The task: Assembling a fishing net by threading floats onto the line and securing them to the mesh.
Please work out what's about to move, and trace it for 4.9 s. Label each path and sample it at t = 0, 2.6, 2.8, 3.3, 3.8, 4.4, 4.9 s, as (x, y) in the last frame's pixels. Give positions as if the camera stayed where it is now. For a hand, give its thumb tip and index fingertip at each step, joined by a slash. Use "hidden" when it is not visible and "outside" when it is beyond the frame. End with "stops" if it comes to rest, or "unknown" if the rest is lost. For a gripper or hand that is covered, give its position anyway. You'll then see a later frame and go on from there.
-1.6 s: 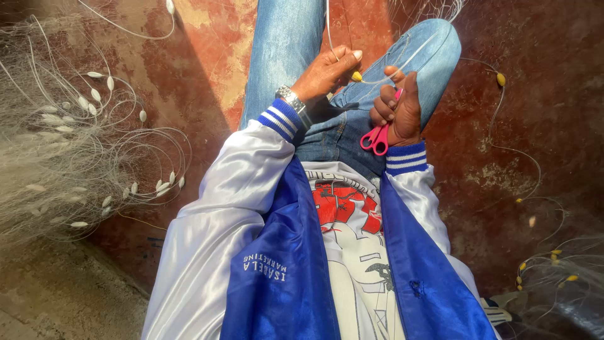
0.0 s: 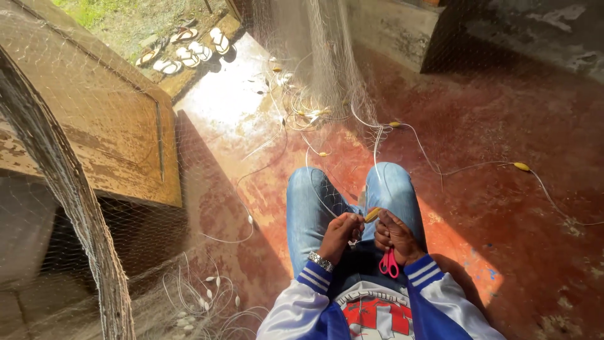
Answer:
pink scissors: (389, 262) (447, 247) (447, 247) (446, 248) stops
fishing net line with yellow floats: (372, 215) (476, 215) (475, 215) stops
right hand: (378, 211)/(372, 215) (493, 213)/(474, 210) (491, 213)/(473, 209) (490, 212)/(472, 209) (485, 211)/(470, 213) stops

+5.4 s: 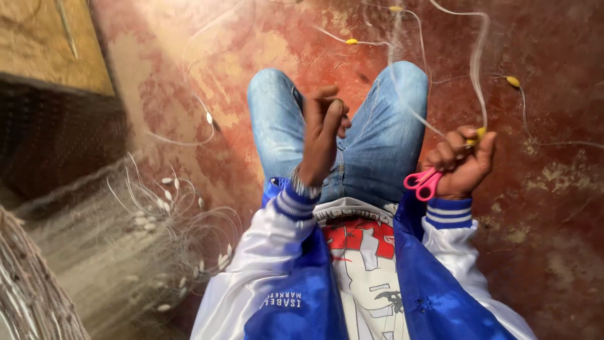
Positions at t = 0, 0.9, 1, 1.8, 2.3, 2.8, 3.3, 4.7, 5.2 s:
pink scissors: (425, 181) (464, 178) (464, 177) (378, 176) (377, 174) (377, 173) (373, 178) (376, 174) (372, 178)
fishing net line with yellow floats: (477, 136) (414, 141) (415, 143) (359, 144) (358, 142) (359, 142) (349, 136) stops
left hand: (335, 114)/(337, 111) (322, 120)/(330, 118) (325, 122)/(332, 117) (312, 115)/(322, 110) (306, 111)/(316, 107) (301, 110)/(314, 105) (320, 117)/(328, 105) (306, 111)/(314, 103) (324, 118)/(333, 106)
right hand: (491, 136)/(470, 137) (532, 148)/(515, 146) (532, 149)/(515, 144) (390, 125)/(384, 131) (392, 124)/(385, 128) (400, 121)/(387, 126) (370, 135)/(353, 128) (394, 124)/(392, 135) (374, 136)/(360, 132)

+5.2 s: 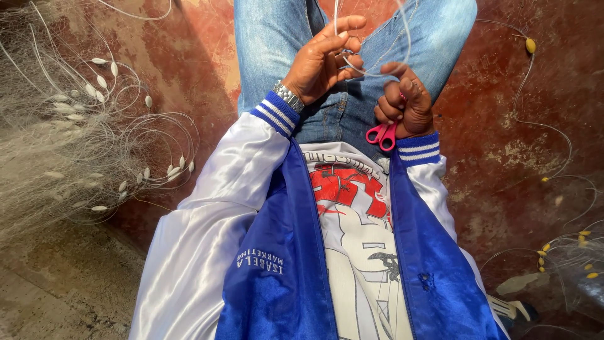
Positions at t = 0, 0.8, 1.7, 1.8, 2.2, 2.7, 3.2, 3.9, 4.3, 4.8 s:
pink scissors: (384, 133) (385, 131) (409, 130) (427, 138) (427, 148) (425, 148) (422, 152) (416, 148) (467, 156) (462, 151)
fishing net line with yellow floats: (374, 76) (375, 69) (379, 53) (385, 42) (378, 75) (370, 74) (338, 50) (392, 69) (431, 90) (425, 107)
left hand: (347, 35)/(361, 20) (349, 33)/(365, 23) outside outside outside outside/(247, 4) (338, 40)/(335, 29) (316, 8)/(313, 10) (314, 7)/(311, 14) (326, 15)/(335, 15)
right hand: (406, 81)/(387, 69) (409, 74)/(391, 58) (476, 76)/(460, 82) (498, 92)/(484, 93) (482, 117)/(475, 112) (476, 111)/(468, 108) (492, 105)/(464, 96) (475, 91)/(450, 83) (553, 136)/(526, 128) (549, 134)/(521, 123)

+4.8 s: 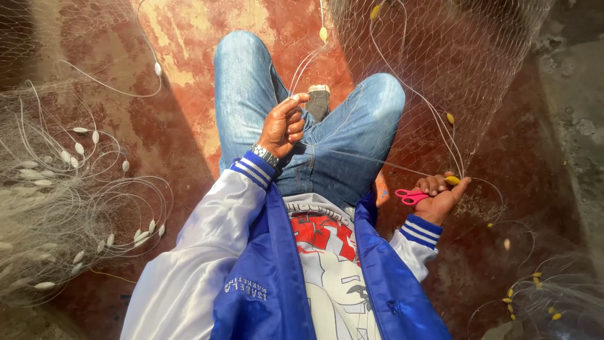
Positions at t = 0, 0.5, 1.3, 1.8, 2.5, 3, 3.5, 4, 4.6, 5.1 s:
pink scissors: (412, 196) (414, 197) (383, 208) (371, 200) (395, 196) (397, 197) (402, 196) (401, 197) (367, 196) (348, 172)
fishing net line with yellow floats: (377, 161) (379, 158) (346, 141) (361, 150) (364, 144) (362, 149) (368, 146) (366, 153) (342, 118) (334, 128)
left hand: (298, 98)/(304, 97) (291, 95)/(298, 96) (316, 113)/(328, 114) (326, 118)/(335, 116) (300, 103)/(300, 102) (295, 91)/(300, 92) (291, 93)/(303, 89) (295, 97)/(296, 91) (314, 105)/(317, 99) (303, 99)/(310, 99)
right hand: (470, 179)/(449, 172) (471, 182)/(452, 175) (417, 163)/(394, 158) (395, 156)/(385, 152) (437, 167)/(433, 162) (439, 167)/(434, 162) (455, 175)/(449, 171) (452, 174)/(448, 169) (385, 148)/(370, 143) (367, 124)/(360, 129)

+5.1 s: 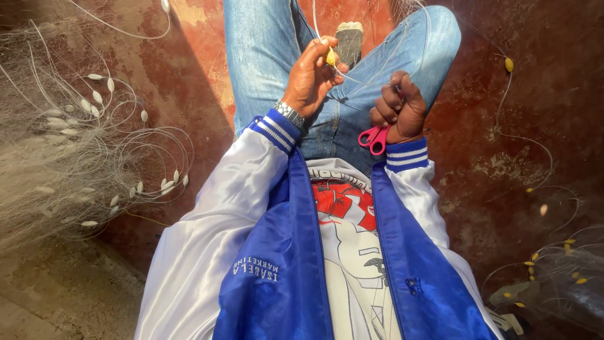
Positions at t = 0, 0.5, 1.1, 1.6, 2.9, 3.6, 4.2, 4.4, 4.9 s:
pink scissors: (376, 138) (375, 137) (374, 139) (376, 135) (439, 169) (380, 163) hidden hidden hidden
fishing net line with yellow floats: (363, 82) (362, 85) (363, 87) (363, 82) (398, 134) (374, 104) (339, 81) (338, 82) (347, 84)
left hand: (327, 43)/(335, 42) (315, 38)/(325, 39) (327, 41)/(334, 43) (331, 42)/(340, 39) (344, 74)/(353, 78) (337, 78)/(352, 80) (310, 63)/(325, 61) (310, 61)/(325, 61) (325, 67)/(336, 64)
right hand: (405, 78)/(396, 84) (405, 81)/(388, 72) (403, 87)/(393, 94) (397, 78)/(385, 58) (512, 146)/(500, 135) (385, 120)/(390, 118) (344, 143)/(340, 138) (343, 146)/(343, 142) (343, 140)/(345, 139)

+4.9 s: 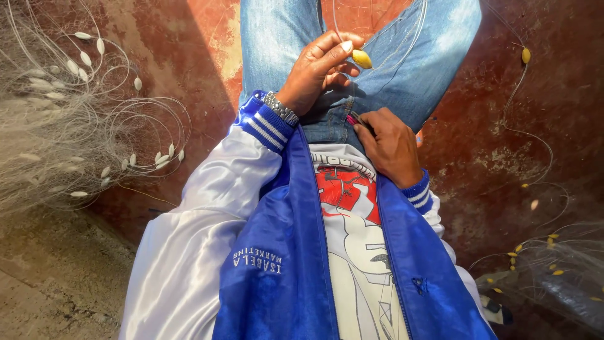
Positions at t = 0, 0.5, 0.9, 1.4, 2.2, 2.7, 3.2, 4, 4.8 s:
pink scissors: hidden (405, 154) (409, 140) (403, 126) (394, 102) hidden hidden (390, 100) hidden
fishing net line with yellow floats: (372, 66) (364, 63) (359, 60) (361, 68) (363, 69) (363, 70) (362, 70) (360, 73) (360, 61)
small metal blade: (366, 126) (429, 126) (424, 107) (378, 79) (375, 74) (376, 71) (374, 74) (373, 73) (364, 78)
left hand: (351, 45)/(361, 43) (355, 65)/(359, 42) (361, 73)/(364, 48) (361, 83)/(369, 60) (365, 85)/(373, 59) (365, 85)/(371, 64) (365, 84)/(372, 61) (366, 89)/(370, 70) (361, 75)/(369, 55)
right hand: (358, 127)/(360, 127) (418, 133)/(406, 138) (420, 113)/(407, 101) (382, 88)/(376, 79) (380, 83)/(376, 75) (379, 82)/(376, 72) (378, 83)/(375, 73) (377, 82)/(374, 74) (372, 85)/(367, 78)

